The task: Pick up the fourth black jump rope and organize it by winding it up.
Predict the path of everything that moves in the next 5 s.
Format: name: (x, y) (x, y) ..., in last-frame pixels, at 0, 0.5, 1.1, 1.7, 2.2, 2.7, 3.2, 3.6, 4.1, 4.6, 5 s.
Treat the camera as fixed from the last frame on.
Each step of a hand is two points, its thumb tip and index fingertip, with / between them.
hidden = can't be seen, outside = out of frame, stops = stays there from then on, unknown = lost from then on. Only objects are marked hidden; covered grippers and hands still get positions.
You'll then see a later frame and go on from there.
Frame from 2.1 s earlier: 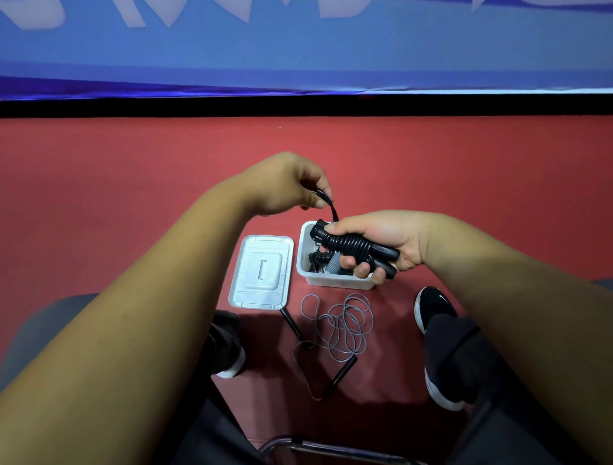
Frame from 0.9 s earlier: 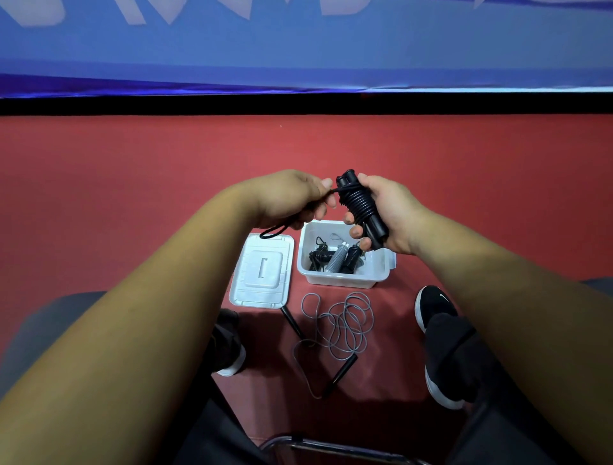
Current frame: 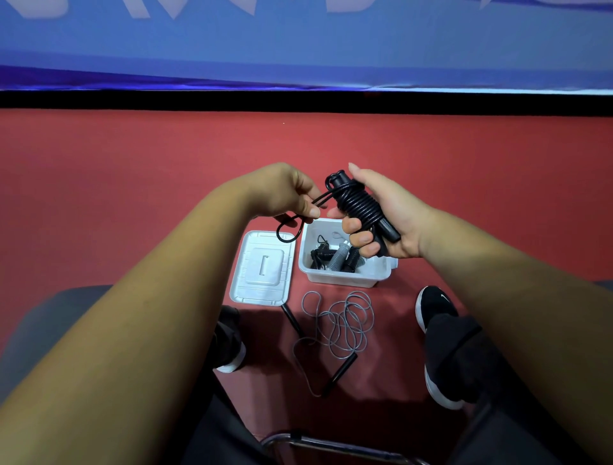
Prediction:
black jump rope: (359, 206) (352, 223) (350, 243) (360, 219) (364, 201) (356, 207) (362, 219) (363, 222) (362, 221) (362, 223) (363, 218)
left hand: (314, 216)/(319, 210) (310, 219)/(331, 211) (321, 202)/(336, 196) (324, 183)/(329, 176) (332, 172)/(339, 162) (331, 169)/(337, 161) (329, 188)/(339, 177) (330, 194)/(343, 182) (330, 190)/(336, 184) (330, 191)/(330, 186) (327, 184)/(331, 166)
right hand: (347, 169)/(329, 219) (333, 200)/(299, 233) (321, 228)/(311, 242) (334, 194)/(331, 209) (354, 162)/(326, 198) (356, 163)/(330, 206) (353, 165)/(337, 217) (345, 176)/(329, 224) (341, 178)/(337, 218) (338, 189)/(340, 221) (340, 183)/(341, 218)

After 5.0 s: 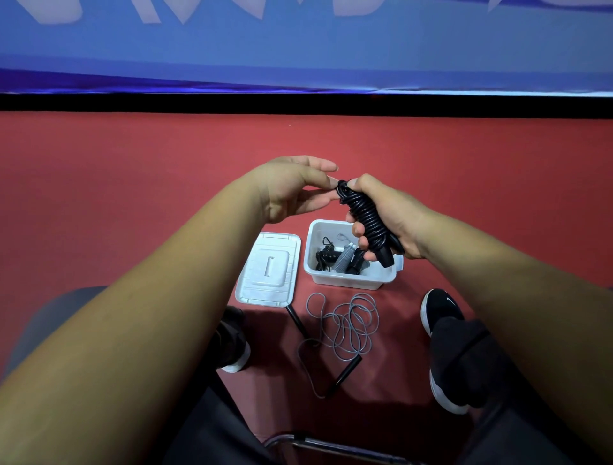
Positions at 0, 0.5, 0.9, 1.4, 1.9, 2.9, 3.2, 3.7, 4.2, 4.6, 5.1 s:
black jump rope: (369, 221) (368, 210) (370, 207) (372, 205) (373, 215) (363, 201) (364, 204) (362, 201) (361, 198) (366, 195) (370, 225)
left hand: (333, 186)/(337, 168) (337, 171)/(336, 155) (333, 172)/(337, 156) (343, 169)/(346, 149) (338, 184)/(344, 162) (332, 170)/(340, 171) (331, 172)/(335, 175) (331, 175)/(331, 174) (323, 175)/(326, 177) (340, 166)/(335, 182) (311, 150)/(329, 180)
right hand: (346, 186)/(347, 220) (346, 172)/(346, 206) (349, 168)/(347, 196) (354, 160)/(351, 199) (348, 175)/(351, 209) (343, 176)/(340, 190) (346, 173)/(342, 192) (345, 177)/(343, 189) (341, 186)/(346, 190) (345, 194)/(356, 173) (348, 198)/(349, 223)

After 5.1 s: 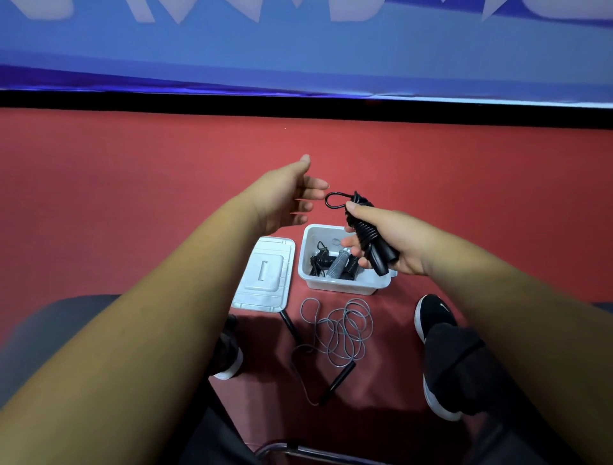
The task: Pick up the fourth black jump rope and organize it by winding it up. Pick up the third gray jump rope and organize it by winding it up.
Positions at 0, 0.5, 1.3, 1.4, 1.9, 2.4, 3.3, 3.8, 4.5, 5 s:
black jump rope: (367, 232) (368, 245) (340, 260) stops
gray jump rope with black handles: (336, 341) (336, 341) (336, 341) (336, 341) (336, 341) (329, 340) (328, 298) (337, 249) (343, 201) (339, 169)
left hand: (308, 157)/(326, 186) (291, 199)/(303, 224) (301, 244)/(311, 264) (302, 250)/(312, 269) (292, 333)/(297, 332) (281, 351)/(296, 335) (296, 285)/(307, 279) (314, 244)/(331, 235) (314, 180)/(331, 171) (312, 156)/(322, 144)
right hand: (345, 205)/(345, 230) (350, 225)/(351, 242) (364, 261)/(359, 269) (358, 269)/(354, 277) (335, 317)/(330, 325) (337, 368)/(339, 375) (335, 308)/(337, 316) (333, 252)/(328, 258) (346, 211)/(340, 217) (352, 191)/(353, 197)

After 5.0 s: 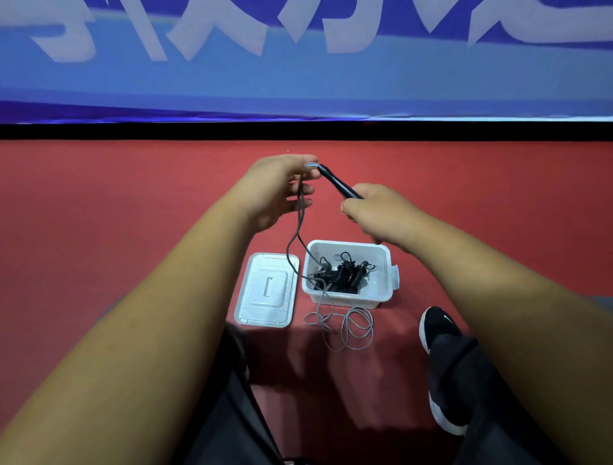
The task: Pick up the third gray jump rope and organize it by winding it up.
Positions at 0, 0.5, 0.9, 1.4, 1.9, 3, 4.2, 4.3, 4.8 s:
gray jump rope with black handles: (335, 187) (363, 160) outside hidden outside (347, 171) (389, 129) (400, 126) (413, 122)
left hand: (309, 176)/(319, 165) (321, 202)/(327, 211) outside unknown
right hand: (347, 207)/(348, 212) (369, 181)/(367, 186) (419, 42)/(428, 38) unknown

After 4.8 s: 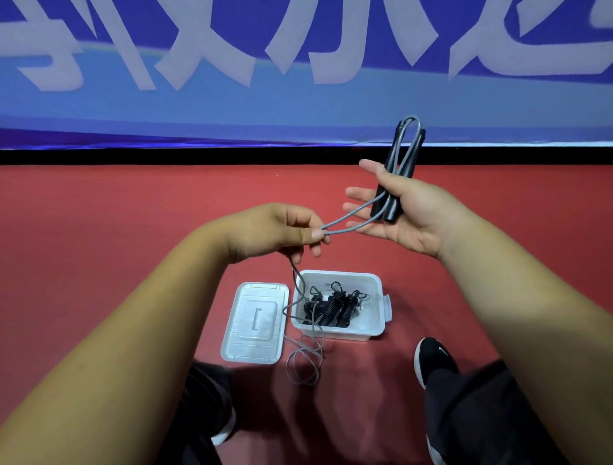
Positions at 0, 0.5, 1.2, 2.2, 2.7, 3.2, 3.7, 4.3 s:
gray jump rope with black handles: (397, 175) (383, 177) (315, 263) (336, 221) (343, 222) (333, 224) (334, 223) (338, 210)
left hand: (320, 235)/(323, 243) (303, 218)/(308, 224) (299, 230)/(309, 227) (305, 246)/(310, 252) (316, 194)/(319, 222) (326, 186)/(333, 209) (323, 194)/(312, 209) (314, 182)/(324, 191)
right hand: (372, 171)/(358, 166) (349, 187)/(358, 192) (316, 306)/(296, 297) (325, 243)/(327, 237) (330, 242)/(332, 237) (321, 251)/(323, 244) (321, 251)/(320, 242) (330, 237)/(325, 228)

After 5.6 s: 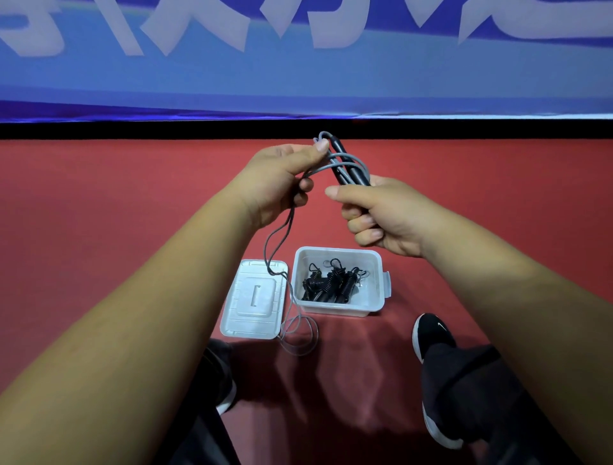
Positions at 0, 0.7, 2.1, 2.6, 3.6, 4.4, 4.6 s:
gray jump rope with black handles: (348, 173) (349, 174) (372, 169) (331, 215) (371, 168) (321, 237) (320, 247)
left hand: (327, 145)/(324, 159) (326, 138)/(322, 157) (304, 214)/(309, 215) (304, 210)/(312, 205) (290, 193)/(297, 183) (314, 202)/(322, 197) (314, 206)/(323, 200)
right hand: (327, 193)/(343, 191) (363, 135)/(341, 190) (365, 182)/(372, 187) (341, 245)/(323, 255) (362, 168)/(362, 188) (330, 267)/(337, 273) (325, 277)/(333, 276)

